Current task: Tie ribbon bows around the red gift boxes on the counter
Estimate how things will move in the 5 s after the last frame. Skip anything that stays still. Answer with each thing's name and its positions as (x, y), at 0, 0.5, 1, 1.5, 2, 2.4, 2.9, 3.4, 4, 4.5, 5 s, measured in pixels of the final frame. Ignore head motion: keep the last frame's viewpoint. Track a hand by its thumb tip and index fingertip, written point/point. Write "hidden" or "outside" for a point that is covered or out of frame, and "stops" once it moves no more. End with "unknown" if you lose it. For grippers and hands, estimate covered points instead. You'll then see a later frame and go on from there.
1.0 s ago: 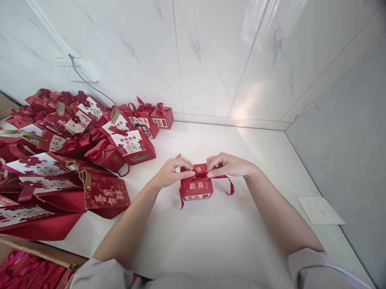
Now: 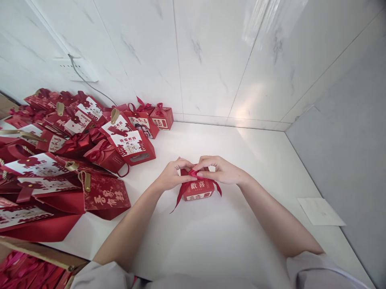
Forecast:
left hand: (197, 178)/(197, 171) (196, 179)/(198, 173) (198, 178)/(195, 173) (197, 176)/(193, 174) (193, 168)/(192, 173) (196, 182)/(194, 177) (193, 180)/(197, 181) (191, 176)/(194, 178) (190, 176)/(183, 180) (186, 171)/(190, 174) (187, 175)/(185, 179)
right hand: (199, 174)/(191, 173) (202, 176)/(190, 176) (201, 172)/(200, 170) (198, 178)/(197, 175) (198, 177)/(197, 180) (200, 178)/(197, 182) (203, 177)/(197, 178) (202, 171)/(196, 176) (200, 176)/(196, 177) (199, 176)/(197, 177) (202, 174)/(202, 177)

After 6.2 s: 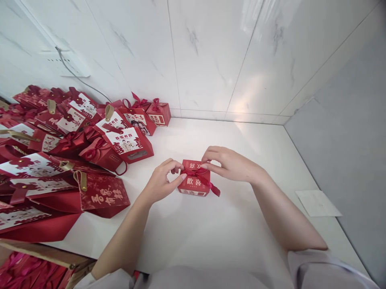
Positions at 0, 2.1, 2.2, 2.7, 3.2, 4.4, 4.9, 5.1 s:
red satin ribbon: (195, 173) (201, 173) (200, 173) (200, 179) (199, 172) (199, 175) stops
left hand: (184, 175)/(184, 173) (194, 179)/(190, 181) (193, 179)/(188, 180) (192, 177)/(182, 180) (193, 179)/(187, 178) (192, 173)/(182, 178) stops
right hand: (205, 165)/(205, 169) (218, 188)/(221, 199) (218, 189)/(222, 198) (222, 184)/(224, 190) (212, 173)/(209, 177) (199, 170)/(200, 170) (199, 170)/(203, 175) (201, 172)/(201, 176)

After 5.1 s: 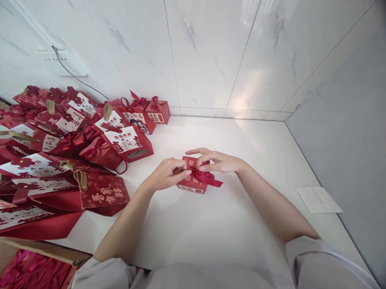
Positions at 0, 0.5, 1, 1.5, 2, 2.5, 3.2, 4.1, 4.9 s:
red satin ribbon: (198, 173) (198, 173) (197, 174) (193, 174) (192, 173) (191, 173) (190, 172) stops
left hand: (190, 172)/(180, 177) (191, 171)/(182, 176) (188, 168)/(183, 176) (184, 172)/(178, 178) (181, 170)/(177, 177) (179, 170)/(178, 173) (180, 170)/(174, 178) (177, 167)/(176, 176) (179, 163)/(177, 175)

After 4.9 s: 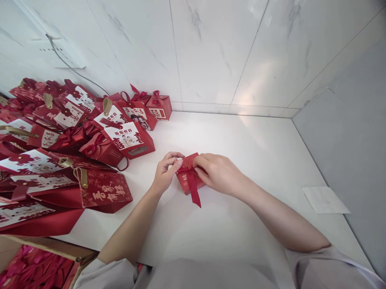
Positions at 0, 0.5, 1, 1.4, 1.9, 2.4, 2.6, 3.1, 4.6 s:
small red gift box: (191, 173) (191, 172) (190, 172) (190, 172) (192, 174) (195, 173) (197, 174) (195, 174) (201, 175)
left hand: (181, 161)/(180, 173) (173, 171)/(182, 171) (177, 161)/(174, 172) (178, 158)/(176, 170) (183, 161)/(180, 172) (185, 163)/(181, 174) (187, 163)/(183, 175) (184, 162)/(182, 173) (188, 160)/(190, 171)
right hand: (200, 167)/(198, 172) (201, 165)/(199, 170) (196, 168)/(198, 171) (196, 167)/(207, 174) (202, 175)/(210, 179) (208, 166)/(207, 178) (219, 162)/(214, 169) (200, 169)/(218, 178) (228, 185)/(235, 188)

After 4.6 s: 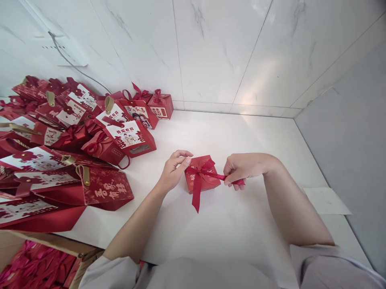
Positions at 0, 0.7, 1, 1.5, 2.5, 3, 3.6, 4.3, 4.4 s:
small red gift box: (201, 174) (201, 173) (204, 166) (204, 165) (200, 168) (201, 169) (199, 169) stops
red satin ribbon: (198, 171) (200, 170) (203, 162) (203, 161) (200, 166) (200, 166) (197, 167) stops
left hand: (189, 159)/(191, 170) (196, 191)/(191, 206) (200, 184)/(199, 193) (194, 178)/(194, 191) (183, 192)/(178, 200) (191, 166)/(192, 166) (191, 159)/(192, 169) (184, 158)/(183, 169) (185, 159)/(184, 169)
right hand: (229, 185)/(235, 187) (210, 165)/(208, 163) (210, 162)/(215, 164) (211, 156)/(219, 165) (209, 153)/(205, 161) (210, 162)/(212, 170) (209, 161)/(211, 170) (208, 160)/(206, 166) (209, 157)/(205, 159)

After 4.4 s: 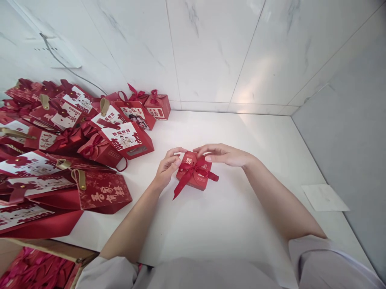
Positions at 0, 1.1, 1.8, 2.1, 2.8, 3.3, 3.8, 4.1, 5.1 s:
small red gift box: (194, 170) (183, 167) (184, 167) (185, 167) (187, 166) (189, 167) (189, 169) stops
red satin ribbon: (193, 169) (181, 166) (182, 166) (182, 165) (185, 162) (187, 163) (187, 168) stops
left hand: (182, 160)/(182, 171) (171, 155)/(170, 167) (175, 157)/(171, 168) (175, 156)/(173, 167) (179, 157)/(175, 169) (178, 156)/(178, 167) (176, 157)/(179, 169) (179, 158)/(178, 169) (180, 160)/(176, 170)
right hand: (206, 158)/(202, 160) (201, 170)/(203, 171) (199, 172)/(210, 181) (197, 170)/(207, 178) (199, 162)/(214, 172) (206, 169)/(219, 175) (215, 159)/(210, 158) (196, 163)/(196, 164) (195, 161)/(198, 169)

